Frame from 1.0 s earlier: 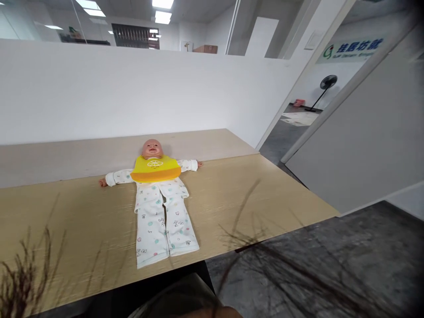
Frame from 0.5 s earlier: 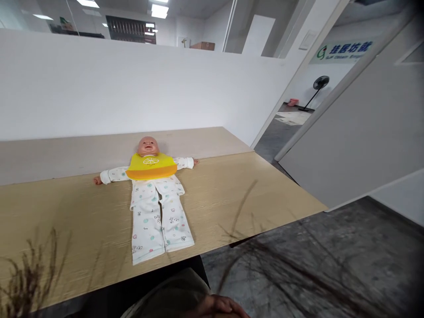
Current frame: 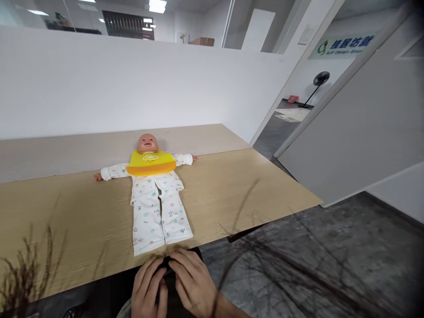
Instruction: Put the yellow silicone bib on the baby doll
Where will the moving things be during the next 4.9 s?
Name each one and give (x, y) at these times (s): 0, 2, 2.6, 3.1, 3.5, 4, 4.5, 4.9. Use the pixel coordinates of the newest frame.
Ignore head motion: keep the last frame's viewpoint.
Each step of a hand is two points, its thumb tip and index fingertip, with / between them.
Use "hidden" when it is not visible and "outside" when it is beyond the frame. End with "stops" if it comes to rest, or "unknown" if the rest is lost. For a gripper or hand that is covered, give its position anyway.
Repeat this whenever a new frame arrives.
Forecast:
left hand: (159, 279)/(166, 267) (160, 263)/(163, 247) stops
right hand: (180, 276)/(166, 264) (193, 164)/(191, 163) (188, 158)/(190, 160) (193, 159)/(193, 159) (176, 169)/(177, 169) (179, 169)/(179, 167) (180, 167)/(180, 165) (184, 165)/(187, 165)

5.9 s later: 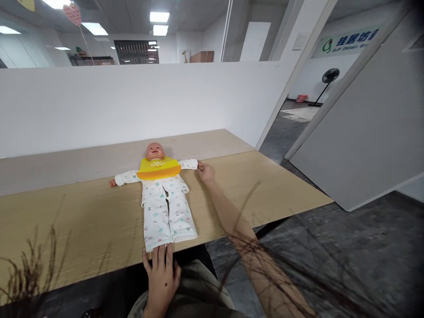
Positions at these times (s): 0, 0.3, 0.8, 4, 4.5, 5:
left hand: (173, 259)/(172, 243) (178, 274)/(181, 259) (133, 199)/(131, 200) unknown
right hand: (198, 170)/(199, 168) (200, 175)/(199, 174) (197, 183)/(196, 183) (185, 189)/(187, 189) (185, 188)/(188, 192) (197, 214)/(195, 220)

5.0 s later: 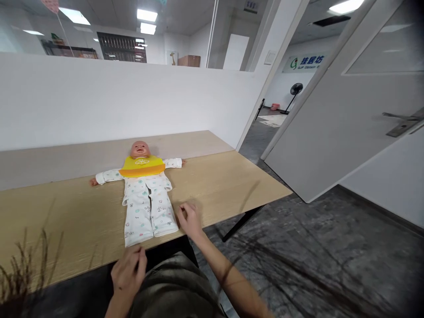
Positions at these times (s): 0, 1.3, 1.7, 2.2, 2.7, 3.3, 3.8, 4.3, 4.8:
left hand: (142, 257)/(148, 253) (155, 245)/(153, 234) (151, 246)/(152, 234) (149, 247)/(153, 236) (150, 246)/(151, 235) (150, 246)/(150, 235) (149, 246)/(150, 236) (149, 247)/(151, 234) (149, 250)/(151, 237)
right hand: (179, 209)/(178, 215) (156, 243)/(152, 234) (157, 245)/(152, 238) (155, 251)/(154, 236) (155, 250)/(152, 237) (155, 250)/(153, 235) stops

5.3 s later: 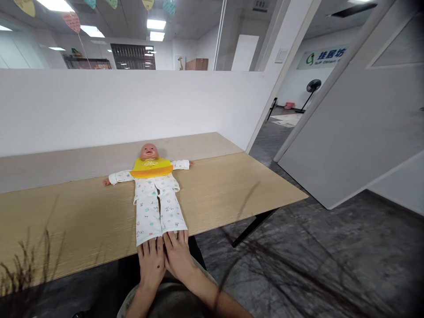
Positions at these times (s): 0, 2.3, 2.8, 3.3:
left hand: (158, 248)/(159, 236) (156, 260)/(153, 248) (123, 211)/(120, 207) (124, 184)/(124, 182)
right hand: (162, 251)/(161, 232) (190, 175)/(189, 173) (186, 177)/(184, 177) (179, 175)/(178, 172)

